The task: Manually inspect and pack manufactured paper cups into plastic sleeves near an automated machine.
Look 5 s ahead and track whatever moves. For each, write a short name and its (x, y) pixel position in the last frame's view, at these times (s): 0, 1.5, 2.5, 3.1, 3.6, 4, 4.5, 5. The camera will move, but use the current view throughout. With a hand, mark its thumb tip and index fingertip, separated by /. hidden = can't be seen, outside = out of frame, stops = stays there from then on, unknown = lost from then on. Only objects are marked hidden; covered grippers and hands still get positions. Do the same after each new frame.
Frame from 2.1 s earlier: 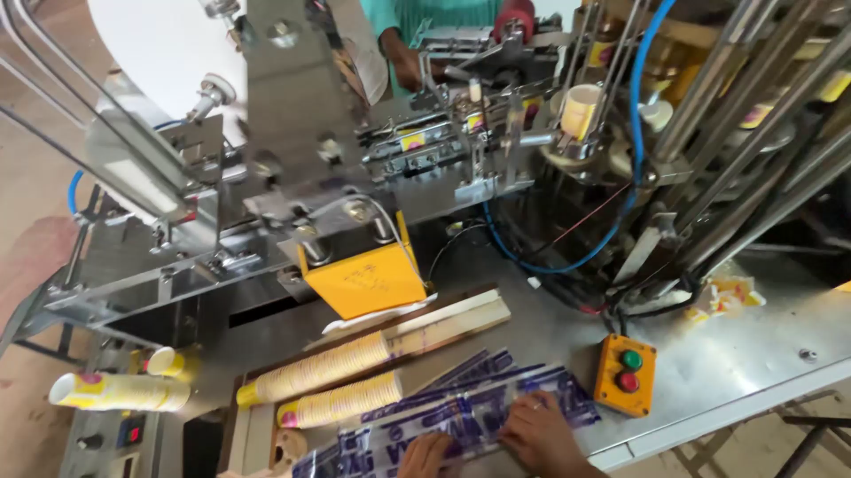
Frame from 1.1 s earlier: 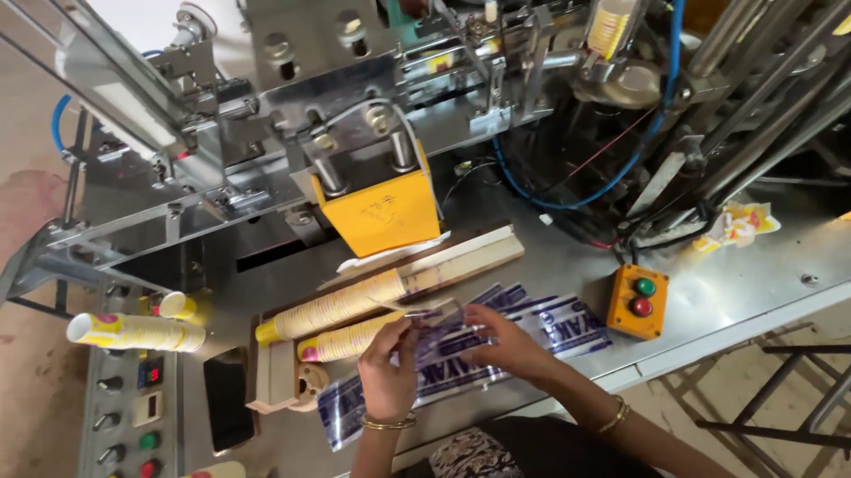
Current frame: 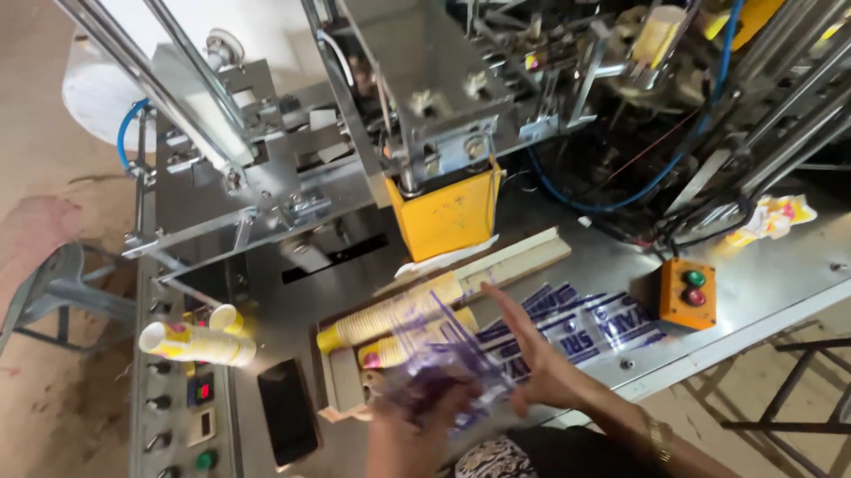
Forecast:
clear plastic sleeve with purple print: (439, 372) (527, 365) (466, 337) (515, 367) (526, 379) (514, 328) (566, 336) (510, 343)
left hand: (459, 390)/(461, 379) (484, 352)/(480, 355) (492, 370)/(473, 371) (499, 349)/(498, 334) (503, 335)/(491, 351) (512, 322)/(507, 312) (549, 366)/(536, 316) (347, 342)/(346, 311)
right hand: (499, 411)/(491, 292) (590, 363)/(590, 358) (497, 362)/(487, 343) (522, 340)/(524, 321) (536, 341)/(535, 340) (532, 327)/(534, 306) (602, 302)/(591, 293) (518, 257)/(517, 253)

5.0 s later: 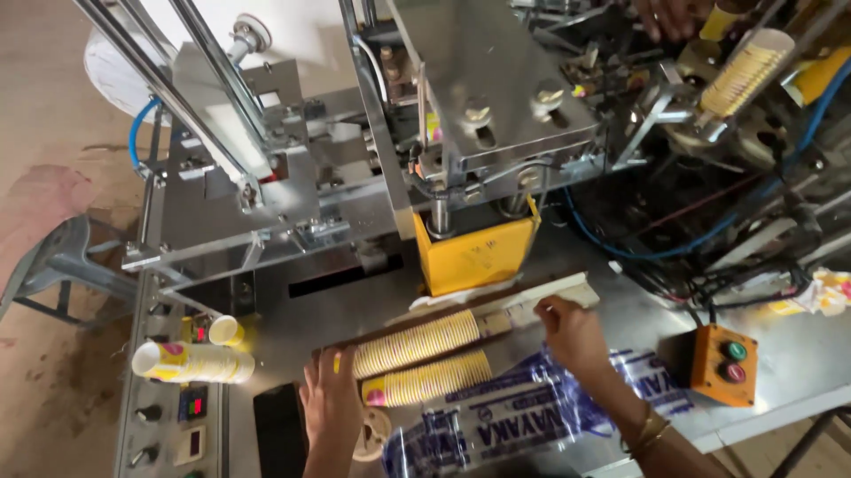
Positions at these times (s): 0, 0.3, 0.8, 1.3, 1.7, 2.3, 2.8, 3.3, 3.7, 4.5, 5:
clear plastic sleeve with purple print: (525, 405) (515, 377) (537, 395) (628, 444) (616, 404) (581, 378) (657, 394) (644, 473) outside outside outside
long stack of yellow paper cups: (406, 345) (408, 340) (422, 371) (474, 432) outside outside outside outside outside outside outside
left hand: (348, 382)/(350, 347) (342, 369)/(340, 342) (330, 371)/(322, 338) (445, 343)/(439, 308) (560, 408)/(551, 340) (598, 455)/(577, 403) outside/(661, 475) outside outside outside outside
right hand: (544, 310)/(542, 305) (500, 317)/(492, 319) (518, 365)/(522, 376) (648, 380)/(639, 370) (607, 325)/(627, 320) (664, 464)/(668, 458) (720, 459)/(712, 453) outside outside outside outside

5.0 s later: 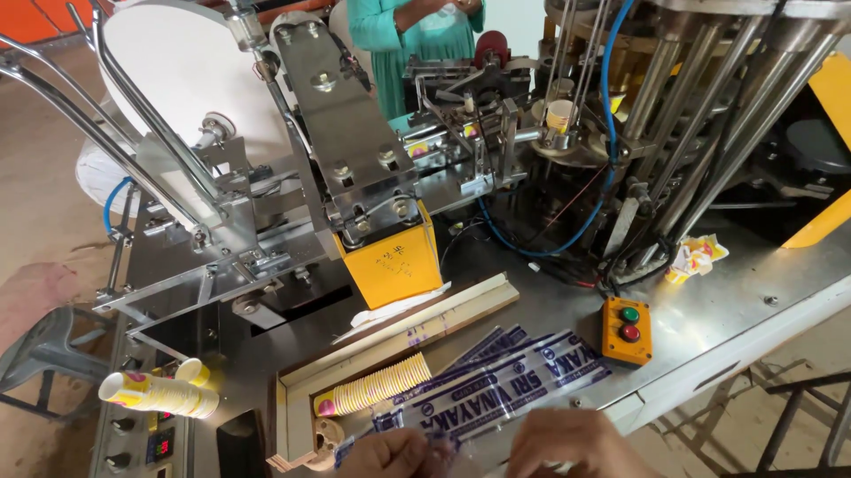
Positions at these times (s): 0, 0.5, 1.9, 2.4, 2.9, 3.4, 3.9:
clear plastic sleeve with purple print: (472, 458) (480, 434) (468, 469) outside outside hidden hidden
long stack of yellow paper cups: (472, 465) hidden (468, 475) outside outside hidden hidden
left hand: (428, 440)/(442, 456) (496, 445)/(482, 425) (426, 458)/(436, 453) outside outside (342, 391)/(355, 349) (341, 396)/(343, 370)
right hand: (523, 464)/(527, 468) (495, 437)/(494, 425) outside outside/(437, 472) (444, 465)/(434, 447) (486, 451)/(479, 417) (424, 364)/(428, 356)

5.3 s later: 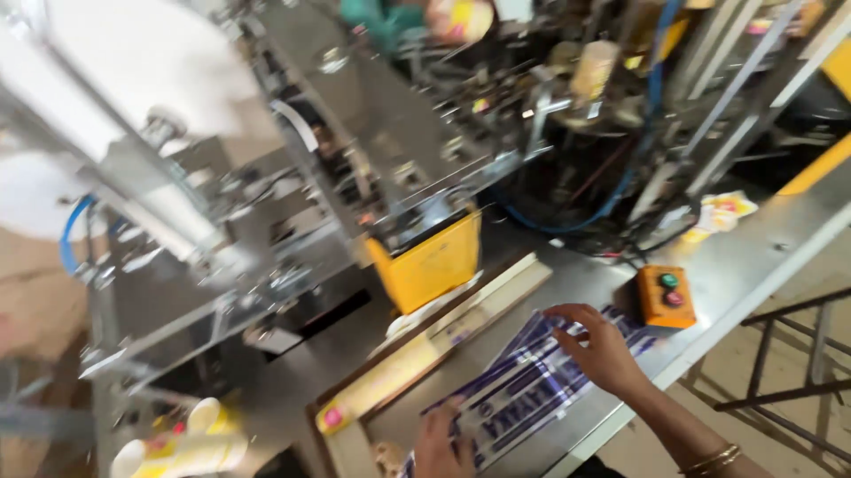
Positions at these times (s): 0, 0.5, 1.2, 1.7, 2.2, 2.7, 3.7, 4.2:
short stack of yellow paper cups: hidden (508, 140) (484, 138) (584, 212) (548, 326) (449, 338) (442, 327) hidden
left hand: (466, 433)/(457, 398) (597, 261)/(570, 216) (499, 157)/(455, 150) (545, 243)/(540, 204) (530, 339)/(517, 318) (357, 430)/(352, 420) (444, 358)/(442, 326) (457, 398)/(441, 373)
right hand: (556, 332)/(547, 313) (662, 348)/(645, 336) (458, 158)/(443, 125) (570, 225)/(568, 210) (526, 355)/(526, 307) (465, 333)/(465, 335) (473, 317)/(471, 312) (492, 325)/(489, 319)

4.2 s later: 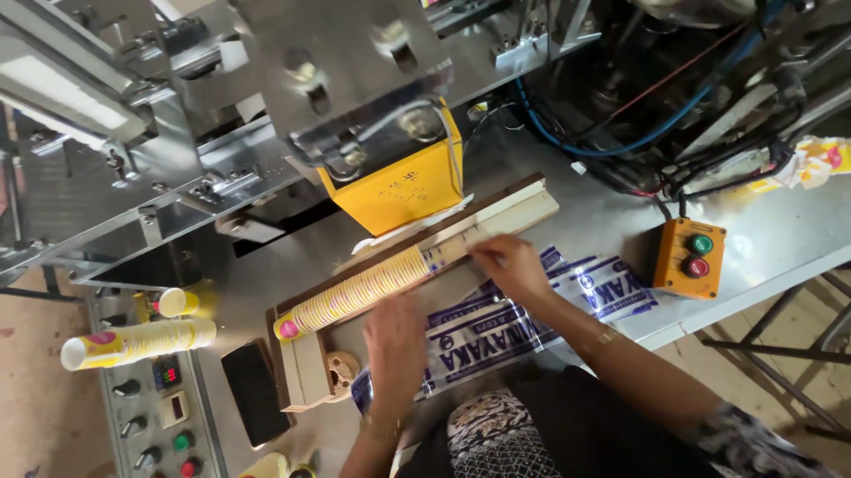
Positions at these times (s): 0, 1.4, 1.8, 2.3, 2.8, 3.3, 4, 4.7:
medium stack of yellow paper cups: (352, 293) (352, 293) (352, 293) (352, 293) (352, 293) (352, 293) (370, 283) (366, 289)
yellow paper cup with pink logo: hidden hidden hidden outside outside (641, 268) (439, 255) hidden
left hand: (419, 323)/(408, 296) outside outside outside outside (633, 285)/(630, 270) (425, 332)/(423, 324) (443, 297)/(442, 264)
right hand: (476, 255)/(473, 247) (587, 336)/(586, 321) (612, 334)/(605, 333) (616, 334)/(611, 332) (639, 320)/(628, 307) (647, 267)/(614, 228) (452, 256)/(448, 255) (521, 355)/(507, 324)

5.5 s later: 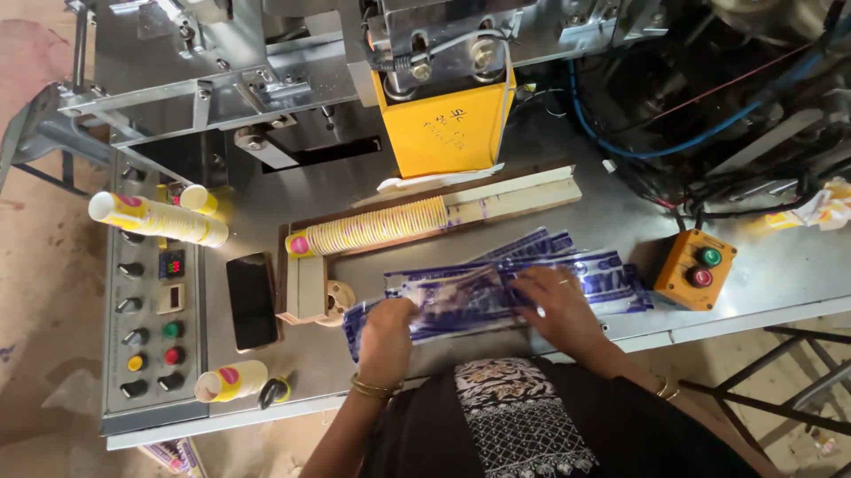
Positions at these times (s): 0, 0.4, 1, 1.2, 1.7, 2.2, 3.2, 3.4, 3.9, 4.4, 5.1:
yellow paper cup with pink logo: hidden hidden hidden hidden hidden hidden hidden hidden hidden (460, 201) (544, 194)
clear plastic sleeve with purple print: (479, 299) (497, 287) (395, 313) (333, 326) (148, 380) (490, 360) (369, 388) (385, 361) (491, 305) (497, 281) (497, 281)
left hand: (417, 321)/(416, 317) (473, 322)/(454, 258) (281, 298)/(283, 283) (207, 328)/(221, 311) (166, 367)/(180, 342) (476, 350)/(473, 331) (206, 407)/(175, 413) (209, 392)/(188, 385) (377, 303)/(376, 285) (442, 216)/(437, 185) (446, 222)/(433, 186)
right hand: (522, 311)/(516, 282) (514, 259)/(510, 249) (448, 334)/(425, 305) (446, 339)/(422, 306) (445, 343)/(422, 307) (506, 379)/(444, 349) (565, 416)/(520, 403) (533, 363)/(523, 366) (601, 301)/(594, 295) (481, 203)/(484, 197) (558, 206)/(564, 198)

